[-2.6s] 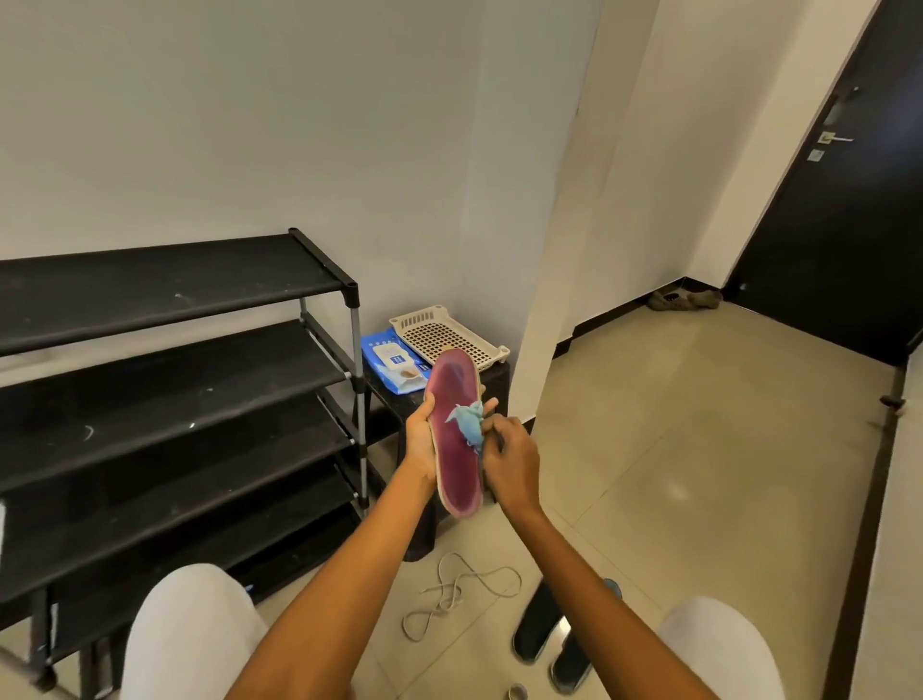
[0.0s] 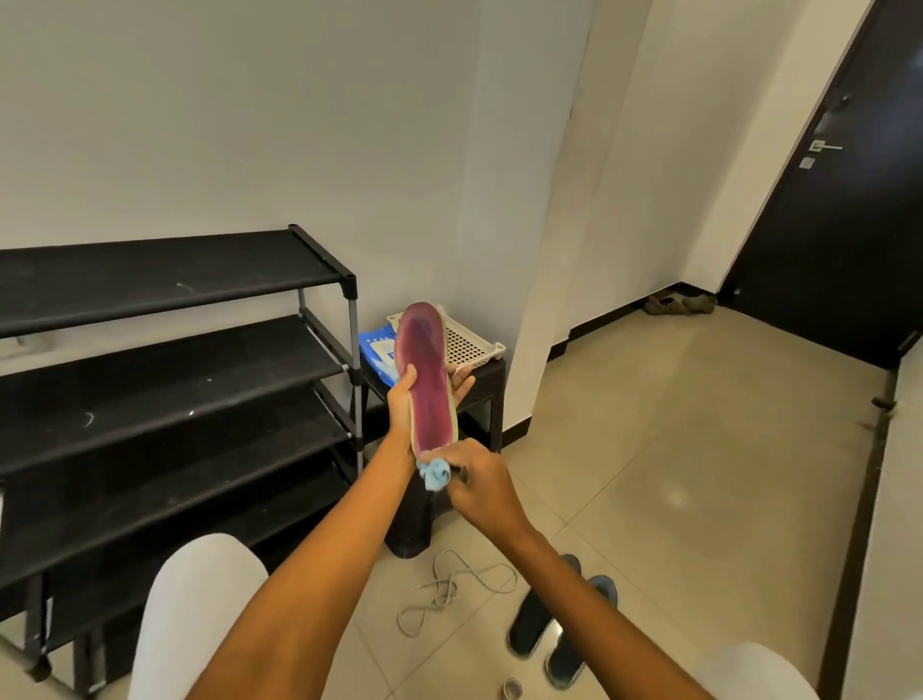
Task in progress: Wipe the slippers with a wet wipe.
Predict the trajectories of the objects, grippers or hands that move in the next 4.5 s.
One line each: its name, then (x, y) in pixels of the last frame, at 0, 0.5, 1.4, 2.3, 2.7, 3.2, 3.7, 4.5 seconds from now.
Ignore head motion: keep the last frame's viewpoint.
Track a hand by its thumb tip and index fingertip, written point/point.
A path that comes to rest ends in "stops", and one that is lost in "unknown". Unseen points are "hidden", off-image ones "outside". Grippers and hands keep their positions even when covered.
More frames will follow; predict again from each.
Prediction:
pink insole: (428, 387) (433, 370) (440, 406) (456, 411) (445, 414) (451, 430) (450, 431) (450, 449)
light blue wet wipe: (436, 473) (436, 438) (446, 454) (476, 394) (438, 431) (459, 381) (450, 374) (477, 381)
left hand: (441, 358)/(458, 371) (428, 359)/(458, 365) (427, 389)/(469, 390) (445, 384)/(473, 388) (430, 375)/(467, 375) (448, 380)/(470, 385) (449, 388)/(470, 392) (490, 406)/(493, 405)
right hand: (436, 467)/(422, 450) (436, 437)/(428, 406) (444, 460)/(442, 445) (478, 396)/(475, 383) (441, 430)/(430, 420) (473, 380)/(468, 386) (457, 377)/(450, 393) (485, 376)/(482, 386)

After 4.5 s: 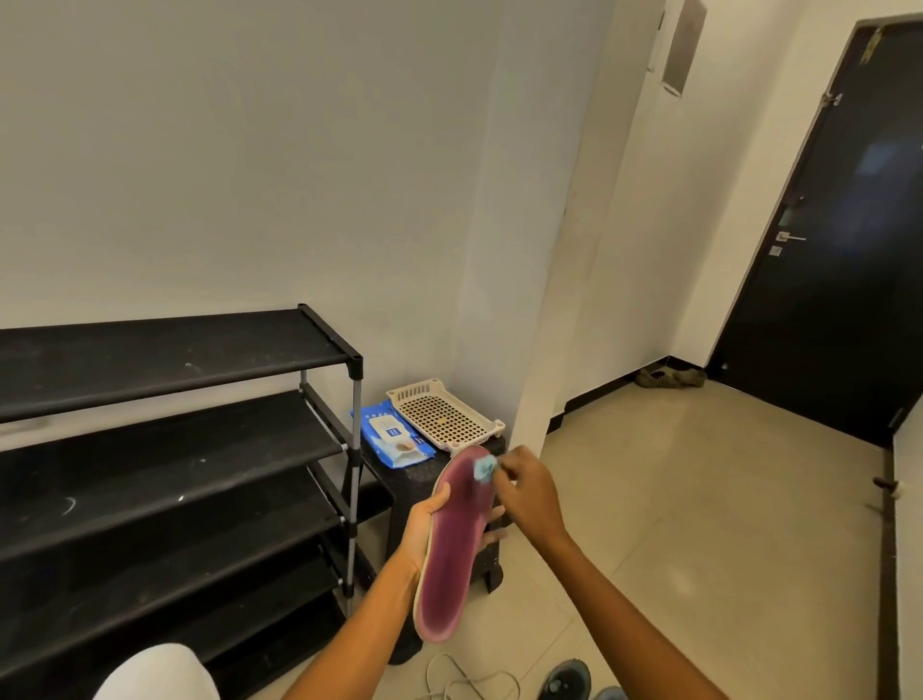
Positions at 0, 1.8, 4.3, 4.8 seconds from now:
pink insole: (456, 543) (465, 554) hidden (467, 516)
light blue wet wipe: (485, 469) (477, 463) (476, 467) (475, 443)
left hand: (498, 495)/(500, 494) (478, 478)/(494, 492) unknown
right hand: (493, 464)/(489, 474) (489, 459)/(483, 454) (485, 457)/(487, 456) (492, 444)/(476, 437)

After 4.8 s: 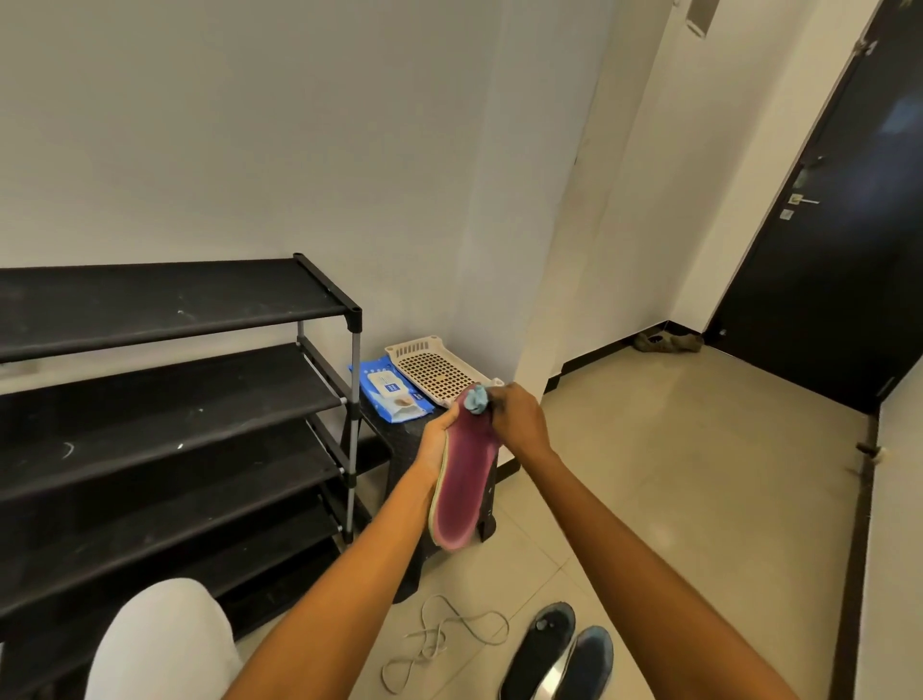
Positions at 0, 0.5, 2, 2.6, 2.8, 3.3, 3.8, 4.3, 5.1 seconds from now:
pink insole: (466, 469) (445, 463) (434, 427) (448, 407) (474, 400) (472, 423) (469, 420) (482, 420) (487, 439)
light blue wet wipe: (476, 398) (442, 484) (429, 478) (443, 455) (465, 421) (487, 414) (468, 452) (502, 439) (469, 489)
left hand: (467, 401)/(484, 410) (427, 424)/(448, 438) (419, 414)/(457, 431) (435, 401)/(463, 412) (461, 402)/(486, 411) (462, 412)/(487, 417) (455, 414)/(498, 420) (473, 419)/(508, 428) (470, 436)/(509, 444)
right hand: (493, 400)/(476, 393) (452, 485)/(441, 489) (434, 480)/(424, 469) (454, 451)/(444, 437) (472, 417)/(465, 407) (498, 418)/(487, 404) (478, 453)/(471, 444) (507, 443)/(505, 426) (472, 495)/(465, 485)

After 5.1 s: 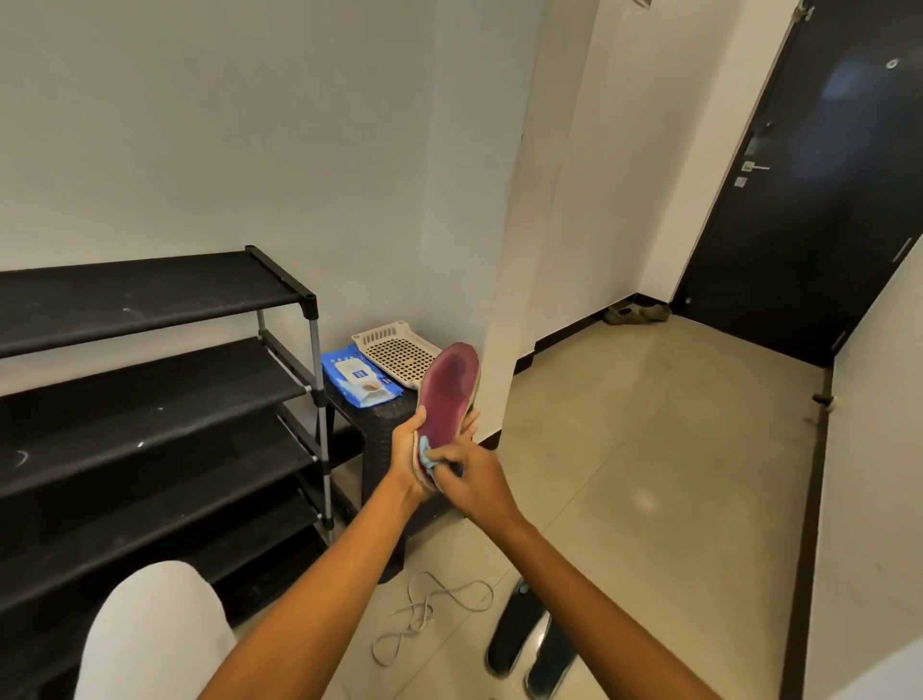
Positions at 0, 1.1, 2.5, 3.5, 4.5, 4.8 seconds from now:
pink insole: (444, 410) (450, 488) (431, 441) (453, 430) (561, 447) (575, 480)
light blue wet wipe: (427, 456) (442, 464) (419, 466) (445, 464) (550, 473) (569, 523)
left hand: (429, 408)/(466, 412) (449, 439)/(459, 445) (414, 433)/(453, 440) (440, 426)/(476, 432) (547, 451)/(577, 460) (561, 476)/(593, 489)
right hand: (430, 461)/(423, 454) (443, 452)/(430, 452) (422, 475)/(418, 465) (450, 476)/(446, 466) (552, 467)/(550, 465) (571, 519)/(565, 513)

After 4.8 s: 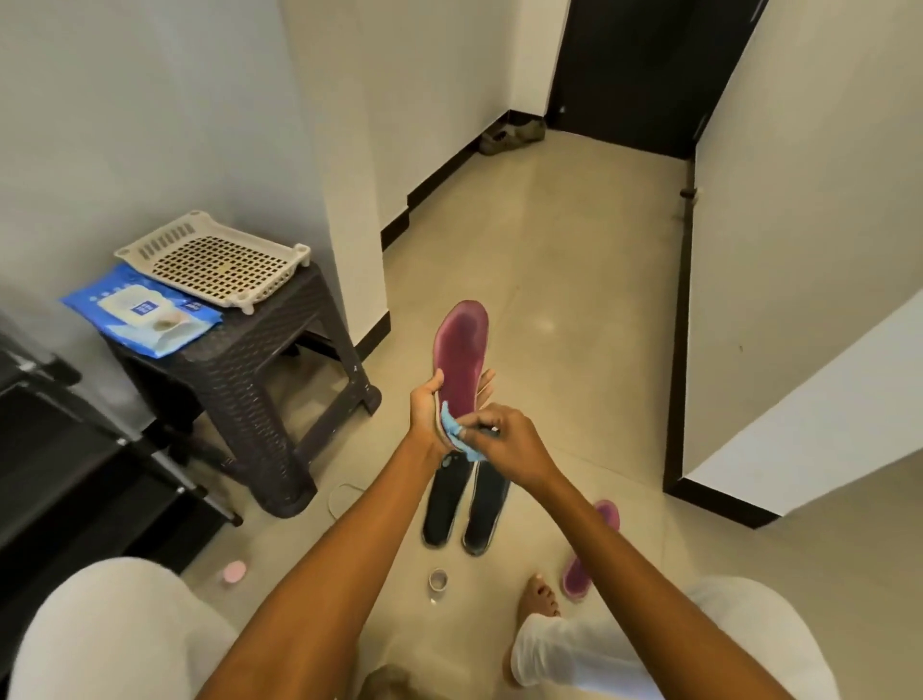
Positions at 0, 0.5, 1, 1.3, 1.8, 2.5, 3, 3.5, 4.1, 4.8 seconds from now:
pink insole: (460, 372) (597, 385) (560, 442) (556, 448) (519, 555) stops
pink insole: (588, 553) (588, 553) (588, 553) (588, 553) (592, 540) (562, 478) (421, 477) (347, 473) (361, 440) (330, 410)
light blue wet wipe: (459, 433) (549, 460) (537, 504) (539, 502) (614, 538) (568, 466) (458, 403) (280, 338) (282, 259) (281, 270)
left hand: (444, 372)/(483, 376) (535, 454)/(546, 455) (527, 488)/(534, 495) (524, 489)/(528, 497) (580, 527)/(579, 518) (561, 468)/(570, 469) (381, 363)/(435, 380) (275, 297)/(337, 280) (277, 255)/(349, 249) (248, 240)/(318, 239)
right hand: (460, 428)/(452, 422) (555, 456)/(551, 457) (542, 505)/(538, 506) (541, 498)/(539, 503) (615, 545)/(611, 544) (571, 469)/(567, 466) (472, 405)/(463, 400) (294, 340)/(285, 325) (293, 255)/(288, 240) (263, 268)/(269, 256)

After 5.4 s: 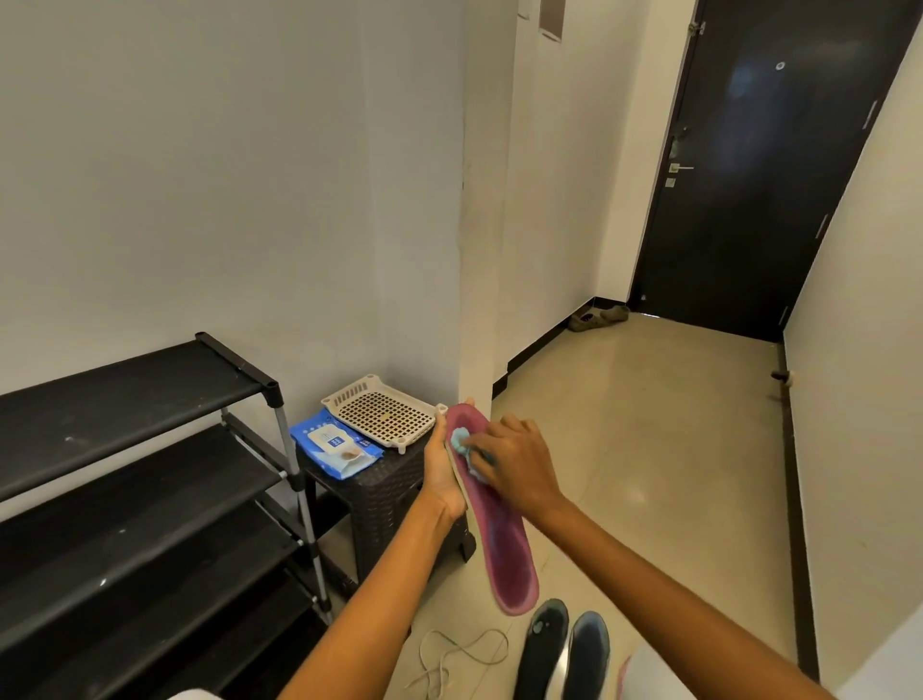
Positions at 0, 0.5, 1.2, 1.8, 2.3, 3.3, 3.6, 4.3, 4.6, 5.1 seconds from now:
pink insole: (495, 512) (511, 507) (493, 502) (507, 490) (491, 498) (486, 508) (502, 507) (493, 507) (487, 504) (476, 509)
light blue wet wipe: (463, 443) (485, 423) (472, 448) (489, 437) (465, 448) (467, 416) (481, 399) (462, 415) (453, 418) (467, 480)
left hand: (448, 413)/(485, 415) (469, 411)/(506, 421) (440, 412)/(488, 413) (447, 408)/(491, 410) (439, 405)/(488, 409) (456, 405)/(483, 409) (465, 404)/(502, 405) (445, 409)/(484, 407) (446, 411)/(475, 410) (435, 408)/(470, 406)
right hand: (466, 459)/(467, 447) (485, 421)/(486, 413) (469, 446)/(468, 440) (489, 427)/(490, 424) (463, 450)/(460, 443) (470, 436)/(457, 423) (481, 407)/(483, 392) (461, 449)/(455, 404) (466, 434)/(467, 422) (463, 473)/(460, 465)

